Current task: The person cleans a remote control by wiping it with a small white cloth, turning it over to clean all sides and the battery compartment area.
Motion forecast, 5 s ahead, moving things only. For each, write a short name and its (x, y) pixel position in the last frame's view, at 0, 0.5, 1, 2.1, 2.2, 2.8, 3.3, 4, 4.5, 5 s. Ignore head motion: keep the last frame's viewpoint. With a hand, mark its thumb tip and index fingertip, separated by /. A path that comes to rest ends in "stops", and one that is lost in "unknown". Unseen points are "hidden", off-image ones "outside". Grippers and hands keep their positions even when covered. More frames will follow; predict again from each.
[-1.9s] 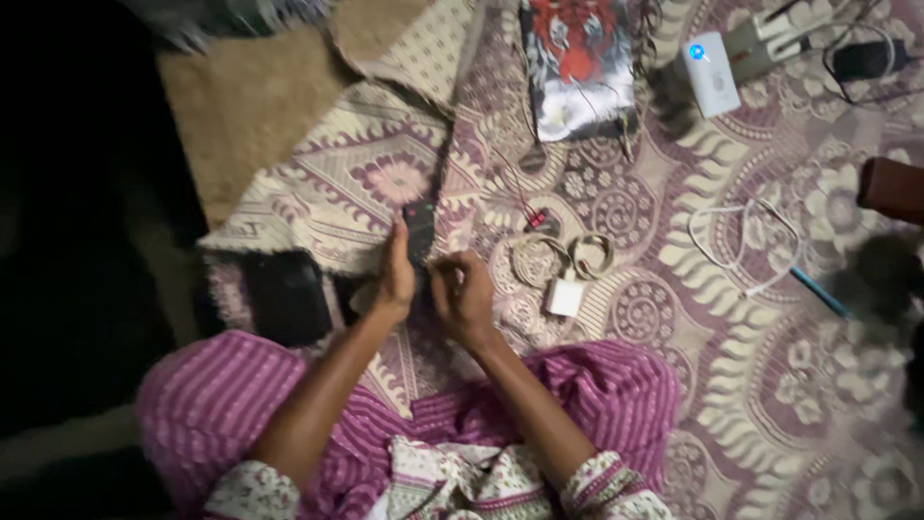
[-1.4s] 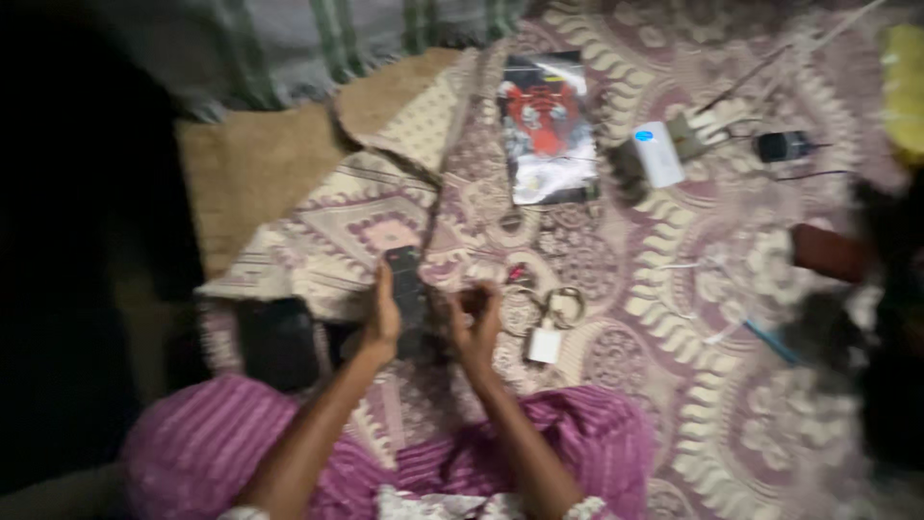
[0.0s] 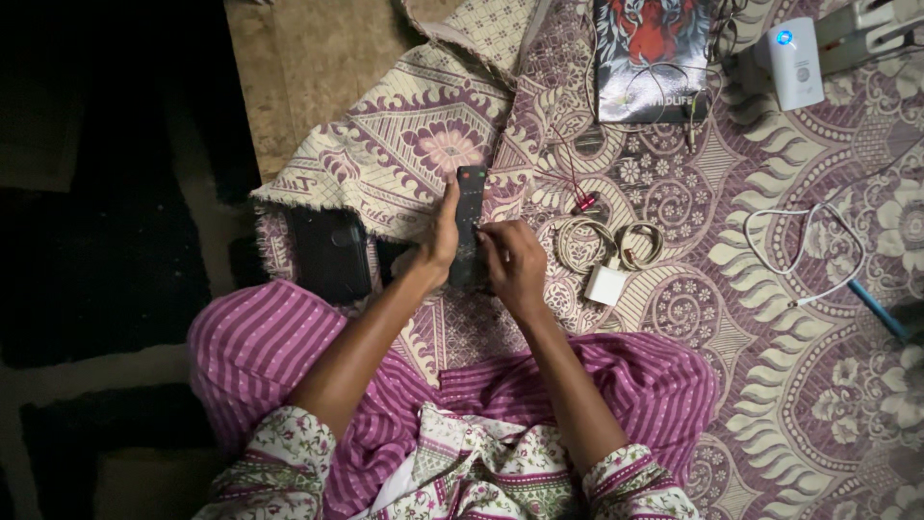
black remote control with red power button: (466, 225) (466, 217) (462, 223) (412, 249) (408, 249) outside outside hidden hidden (356, 341)
left hand: (448, 179)/(484, 185) (446, 182)/(469, 175) (432, 183)/(469, 184) (364, 195)/(426, 204) (352, 197)/(418, 203) outside unknown
right hand: (483, 236)/(486, 229) (480, 240)/(482, 230) (491, 232)/(493, 230) (542, 265)/(545, 240) (549, 266)/(558, 237) (587, 298)/(588, 271) (459, 312)/(463, 285) (409, 350)/(397, 331) (492, 397)/(494, 384) outside

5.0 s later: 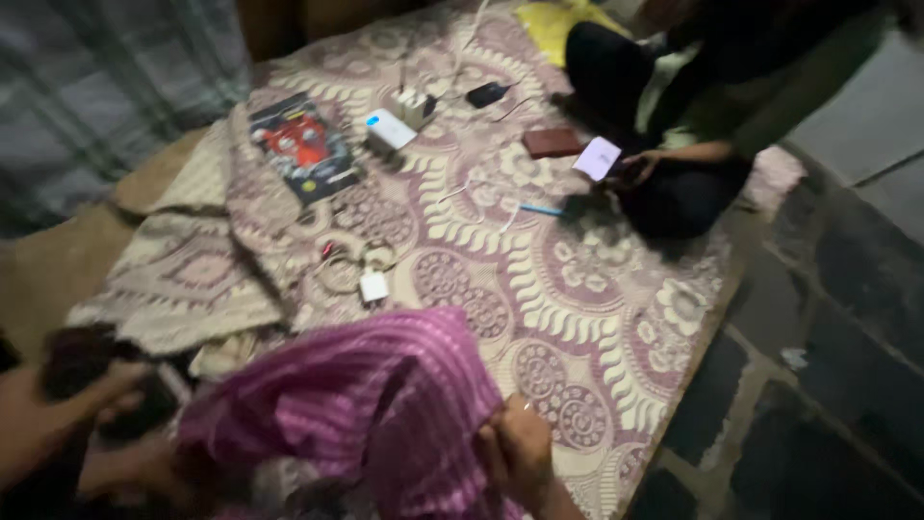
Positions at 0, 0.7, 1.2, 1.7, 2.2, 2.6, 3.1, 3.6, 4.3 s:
black remote control with red power button: (108, 383) (29, 463) outside outside (174, 380) (204, 355) (216, 364) (253, 371) (250, 366)
small white cleaning swab: hidden hidden hidden hidden hidden hidden (260, 321) (239, 323) (235, 328)
left hand: (163, 381)/(119, 337) (47, 487)/(38, 450) outside outside (120, 369)/(175, 339) (167, 348)/(211, 322) (186, 356)/(222, 337) (230, 361)/(255, 355) (233, 352)/(258, 350)
right hand: (477, 429)/(488, 438) (351, 378)/(361, 377) (333, 367)/(337, 362) (366, 409)/(370, 370) (304, 329)/(304, 301) (296, 344)/(299, 314) (265, 325)/(263, 317) (244, 324)/(239, 319) (243, 330)/(239, 323)

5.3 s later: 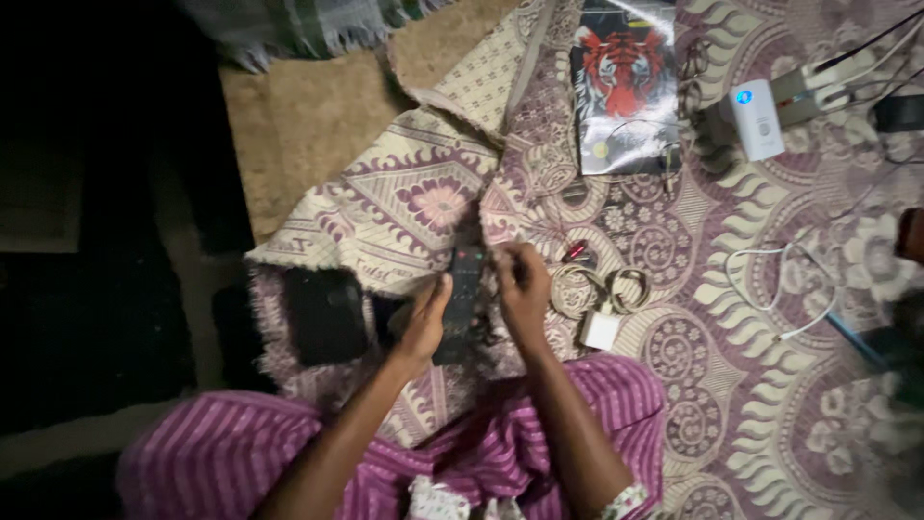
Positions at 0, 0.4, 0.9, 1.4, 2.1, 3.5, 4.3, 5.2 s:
black remote control with red power button: (461, 303) (460, 285) (484, 238) (467, 253) (465, 252) (456, 246) (457, 251) (450, 246)
left hand: (443, 273)/(467, 277) (452, 264)/(467, 265) (494, 240)/(486, 232) (473, 277)/(441, 224) (467, 298)/(443, 238) (465, 289)/(437, 237) (464, 295)/(443, 242) (461, 288)/(433, 240)

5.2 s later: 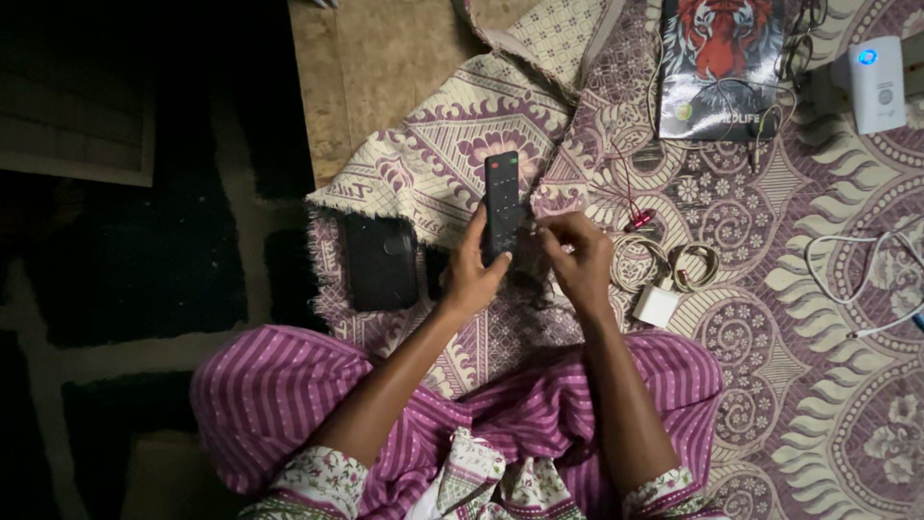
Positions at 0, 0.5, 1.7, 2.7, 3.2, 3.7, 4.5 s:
black remote control with red power button: (501, 211) (511, 217) (514, 203) (518, 198) (512, 196) (279, 151) (278, 187)
left hand: (509, 256)/(483, 203) (512, 261)/(492, 210) (518, 249)/(497, 196) (522, 249)/(503, 198) (519, 249)/(503, 195) (359, 191)/(284, 149) (327, 222)/(262, 182)
right hand: (544, 232)/(543, 224) (530, 234)/(535, 227) (529, 237)/(531, 227) (528, 241)/(542, 225) (543, 229)/(554, 217) (406, 300)/(443, 257) (565, 227)/(597, 218)

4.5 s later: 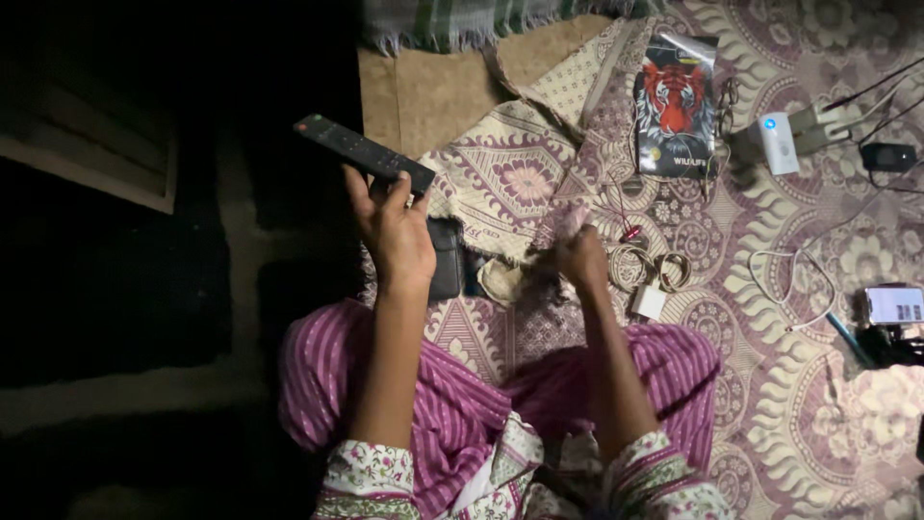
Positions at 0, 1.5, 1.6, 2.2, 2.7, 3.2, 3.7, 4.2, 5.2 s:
black remote control with red power button: (365, 155) (370, 158) (420, 164) (521, 219) (514, 221) (517, 223) (505, 226) (502, 221) (503, 216)
phone in black flip case: (440, 260) (458, 233) (495, 238) (775, 345) (789, 330) (790, 332) (814, 367) (825, 386) (794, 429)
left hand: (405, 180)/(345, 154) (408, 183)/(357, 150) (450, 194)/(412, 151) (526, 257)/(526, 211) (514, 256)/(514, 213) (516, 257)/(519, 214) (508, 259)/(512, 220) (503, 255)/(509, 217) (500, 248)/(504, 215)
right hand: (555, 231)/(577, 227) (433, 284)/(487, 228) (487, 271)/(496, 242) (759, 357)/(740, 352) (745, 349)/(726, 341) (742, 351)/(726, 342) (757, 375)/(732, 358) (779, 391)/(778, 381) (777, 433)/(769, 427)

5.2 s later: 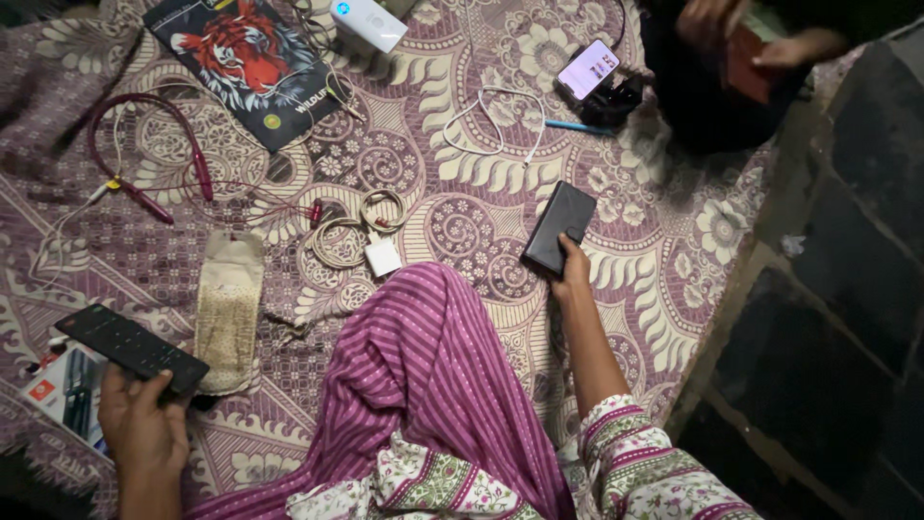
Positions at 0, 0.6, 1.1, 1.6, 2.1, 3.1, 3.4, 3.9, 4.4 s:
black remote control with red power button: (133, 348) (131, 353) (115, 360) (123, 372) (65, 378) (172, 347) (183, 334) (230, 340) (228, 355)
phone in black flip case: (559, 230) (562, 232) (563, 208) (659, 112) hidden hidden hidden hidden hidden
purple and cream patterned blanket: (413, 208) (413, 208) (413, 208) (413, 208) (413, 208) (413, 208) (413, 208) (413, 208) (392, 220)
left hand: (168, 373)/(135, 344) (167, 379)/(133, 345) (152, 385)/(121, 355) (156, 388)/(114, 369) (107, 393)/(71, 374) (158, 344)/(153, 348) (197, 336)/(172, 335) outside outside
right hand: (561, 236)/(557, 234) (576, 224)/(560, 233) (578, 220)/(549, 235) (548, 241)/(538, 243) (267, 318)/(267, 299) (240, 278)/(253, 245) (216, 320)/(206, 310) (232, 331)/(230, 338) (229, 344)/(225, 349)

